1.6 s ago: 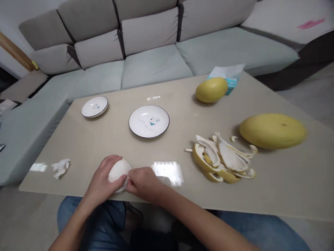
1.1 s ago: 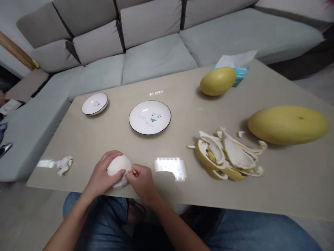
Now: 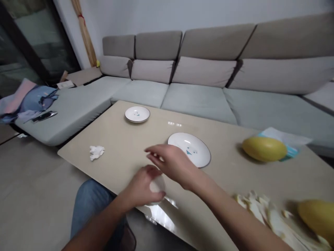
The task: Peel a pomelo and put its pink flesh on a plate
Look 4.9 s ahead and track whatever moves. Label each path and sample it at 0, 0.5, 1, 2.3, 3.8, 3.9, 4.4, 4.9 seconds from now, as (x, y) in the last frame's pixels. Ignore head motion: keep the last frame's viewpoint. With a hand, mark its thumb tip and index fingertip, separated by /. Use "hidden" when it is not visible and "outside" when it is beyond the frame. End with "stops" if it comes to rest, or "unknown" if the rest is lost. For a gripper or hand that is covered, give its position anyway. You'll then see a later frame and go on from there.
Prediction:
peeled pomelo: (157, 187) (143, 184) (117, 170) (107, 173) (102, 169) (102, 169) (150, 186) (176, 195)
crumpled white tissue: (97, 152) (97, 152) (97, 152) (172, 187) hidden hidden (115, 165) (115, 165)
left hand: (162, 195)/(166, 174) (143, 193)/(144, 169) (105, 162)/(112, 159) (100, 169)/(105, 160) (95, 164)/(96, 154) (96, 163)/(98, 153) (146, 176)/(143, 168) (172, 203)/(167, 179)
right hand: (150, 155)/(144, 154) (160, 156)/(155, 156) (154, 172)/(148, 170) (177, 185)/(171, 189) (115, 158)/(112, 159) (115, 160)/(114, 157) (202, 201)/(176, 185) (179, 210)/(186, 187)

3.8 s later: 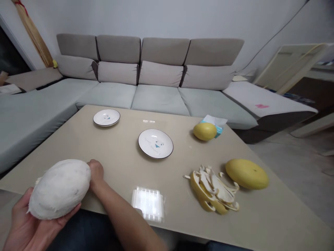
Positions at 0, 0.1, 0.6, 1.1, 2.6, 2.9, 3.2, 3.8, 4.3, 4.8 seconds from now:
peeled pomelo: (61, 189) (61, 188) (122, 188) (146, 188) (155, 175) stops
left hand: (48, 185)/(51, 172) (50, 184)/(53, 171) (115, 180)/(114, 172) (141, 197)/(137, 175) (156, 184)/(154, 161) (155, 184)/(156, 162) (155, 184)/(156, 163) (155, 182)/(154, 161) (153, 182)/(151, 161) (155, 180)/(152, 161)
right hand: (84, 170)/(80, 172) (84, 172)/(82, 169) (164, 186)/(144, 179) (150, 201)/(155, 177) (162, 185)/(160, 186) (163, 188)/(162, 190) (162, 187)/(161, 189) (163, 181)/(162, 174) (161, 185)/(160, 180) (163, 186)/(162, 190)

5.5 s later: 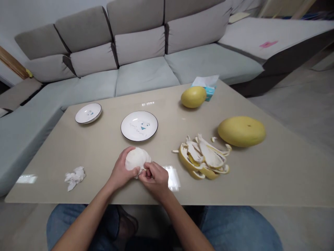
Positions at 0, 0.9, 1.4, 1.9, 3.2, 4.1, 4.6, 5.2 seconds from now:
peeled pomelo: (138, 161) (140, 168) (142, 169) (141, 169) (143, 169) (137, 163) (137, 162) (136, 160)
left hand: (136, 167)/(134, 149) (138, 170)/(134, 155) (142, 172)/(142, 157) (141, 171)/(141, 157) (142, 171)/(142, 157) (137, 161)/(136, 149) (134, 158)/(135, 147) (133, 155)/(133, 146)
right hand: (147, 171)/(144, 173) (148, 174)/(151, 185) (149, 179)/(152, 190) (150, 182)/(156, 190) (153, 177)/(150, 185) (200, 158)/(196, 155) (167, 159)/(160, 157) (180, 159)/(174, 157)

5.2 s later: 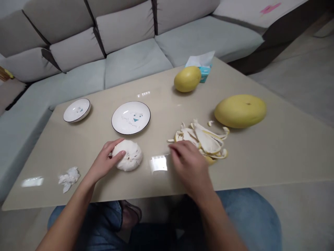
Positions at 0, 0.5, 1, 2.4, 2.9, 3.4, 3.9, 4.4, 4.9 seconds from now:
peeled pomelo: (128, 155) (125, 158) (121, 158) (123, 154) (124, 153) (122, 152) (117, 154) stops
left hand: (124, 151)/(124, 140) (121, 157)/(121, 144) (117, 164)/(120, 144) (121, 163)/(124, 141) (122, 162)/(126, 141) (119, 158)/(124, 140) (115, 160)/(119, 139) (115, 160)/(119, 138) (114, 156)/(117, 143)
right hand: (174, 149)/(167, 148) (129, 165)/(133, 144) (122, 166)/(125, 146) (126, 159)/(125, 140) (127, 158)/(126, 140) (125, 156)/(125, 139) (120, 157)/(121, 139) (116, 160)/(117, 143) (117, 157)/(116, 143)

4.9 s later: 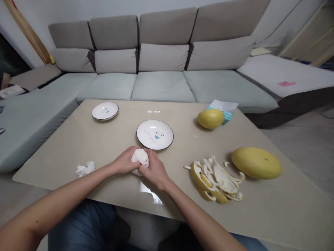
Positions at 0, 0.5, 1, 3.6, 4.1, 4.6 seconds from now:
peeled pomelo: (140, 160) (142, 161) (145, 160) (146, 159) (159, 165) (156, 180)
pomelo half with red flesh: hidden hidden hidden hidden (134, 158) (133, 167)
left hand: (138, 163)/(143, 152) (142, 169)/(147, 153) (141, 168)/(149, 152) (143, 161)/(149, 151) (127, 148)/(136, 142) (133, 156)/(137, 154)
right hand: (142, 165)/(142, 152) (144, 167)/(142, 155) (146, 166)/(143, 157) (149, 161)/(147, 151) (164, 160)/(153, 155) (163, 183)/(155, 163)

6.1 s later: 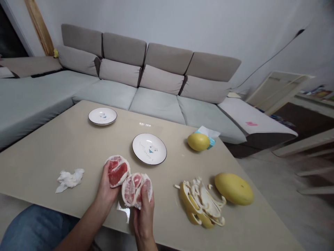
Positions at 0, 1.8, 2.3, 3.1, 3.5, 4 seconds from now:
peeled pomelo: (137, 190) (149, 178) (150, 176) (145, 175) (144, 175) (146, 184)
pomelo half with red flesh: (117, 171) (114, 153) stops
left hand: (113, 161)/(117, 162) (139, 165)/(148, 163) (148, 182)/(149, 164) (146, 184)/(147, 165) (144, 183)/(147, 166) (144, 180)/(146, 169)
right hand: (146, 184)/(141, 177) (157, 171)/(157, 164) (150, 181)/(149, 186) (150, 182)/(153, 177) (152, 181)/(149, 175) (162, 177)/(160, 177)

